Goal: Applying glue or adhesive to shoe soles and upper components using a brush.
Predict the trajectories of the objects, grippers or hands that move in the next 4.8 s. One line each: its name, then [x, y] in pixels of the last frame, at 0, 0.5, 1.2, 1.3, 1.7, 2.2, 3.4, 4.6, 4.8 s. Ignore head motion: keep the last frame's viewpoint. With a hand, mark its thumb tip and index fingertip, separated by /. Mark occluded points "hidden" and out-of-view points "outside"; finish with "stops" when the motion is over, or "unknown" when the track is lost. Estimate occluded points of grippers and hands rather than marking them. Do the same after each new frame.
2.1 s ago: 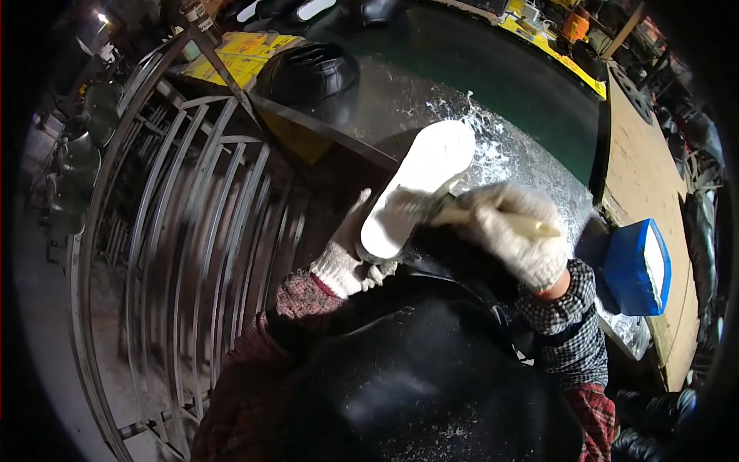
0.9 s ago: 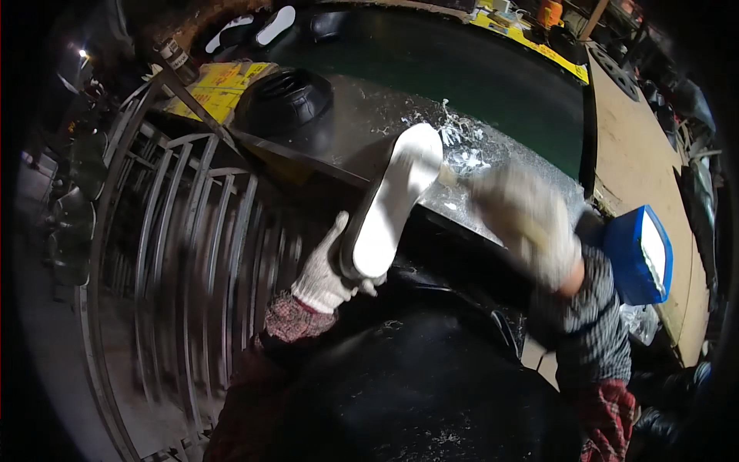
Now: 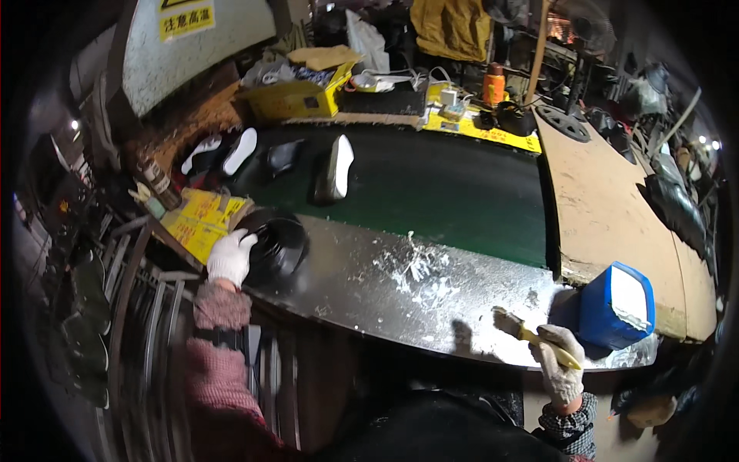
wooden-handled glue brush: [533, 337] [659, 301] [546, 330] [534, 291] [519, 281] [522, 352] [529, 338] [651, 304] [647, 314]
black shoe upper: [273, 243] [274, 264] [431, 334] [410, 318] [414, 321] [429, 305] [340, 172] stops
olive shoe with white sole: hidden hidden hidden hidden hidden hidden hidden [406, 329] [428, 341]
left hand: [256, 238]/[245, 228] [309, 287]/[318, 286] [446, 347]/[450, 336] [434, 347]/[435, 325] [422, 330]/[426, 335] [428, 298]/[438, 304] [368, 228]/[363, 213] [317, 347]/[366, 336] [346, 348]/[394, 352]
right hand: [540, 347]/[542, 331] [670, 311]/[662, 310] [545, 347]/[554, 326] [541, 301]/[531, 294] [538, 281]/[526, 272] [528, 354]/[522, 348] [548, 340]/[542, 335] [660, 306]/[656, 304] [649, 309]/[646, 310]

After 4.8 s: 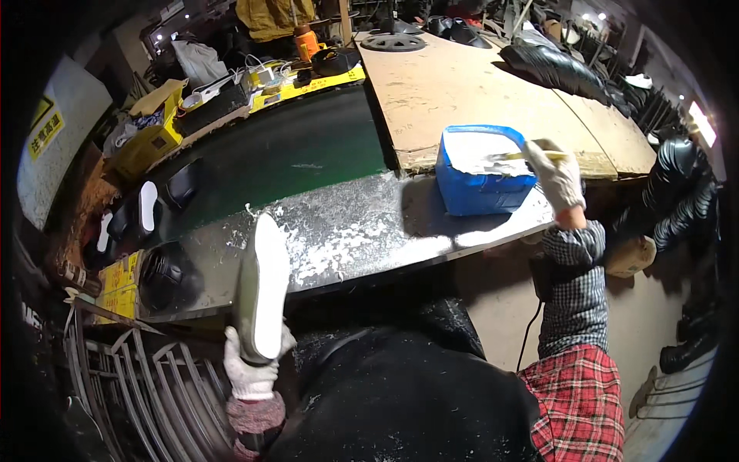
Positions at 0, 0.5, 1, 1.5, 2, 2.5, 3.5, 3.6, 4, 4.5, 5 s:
wooden-handled glue brush: [525, 156] [276, 275] [262, 204] [284, 353] [308, 241] [265, 281] [378, 221] [393, 184] [479, 149] [285, 135] [487, 56]
olive shoe with white sole: [262, 286] [255, 309] [259, 304] [255, 305] [255, 316] [227, 305] [171, 173] stops
black shoe upper: [169, 276] [169, 276] [169, 276] [169, 276] [169, 276] [169, 276] [139, 255] [138, 260] [159, 235] [192, 284] [174, 274]
black shoe upper: hidden hidden hidden hidden hidden hidden hidden hidden [198, 186] [232, 199] [379, 133]
left hand: [221, 326]/[269, 313] [237, 347]/[278, 332] [245, 342]/[287, 329] [238, 329]/[268, 314] [244, 345]/[278, 331] [223, 331]/[251, 320] [115, 289]/[112, 280] [116, 303]/[118, 283] [131, 252]/[122, 234] [174, 290]/[152, 272] [171, 299]/[177, 290]
right hand: [524, 150]/[523, 154] [289, 284]/[282, 266] [254, 193]/[264, 199] [291, 338]/[288, 331] [317, 233]/[314, 231] [291, 307]/[273, 301] [390, 244]/[380, 230] [421, 213]/[408, 197] [494, 198]/[490, 171] [265, 151]/[276, 128] [456, 65]/[464, 63]

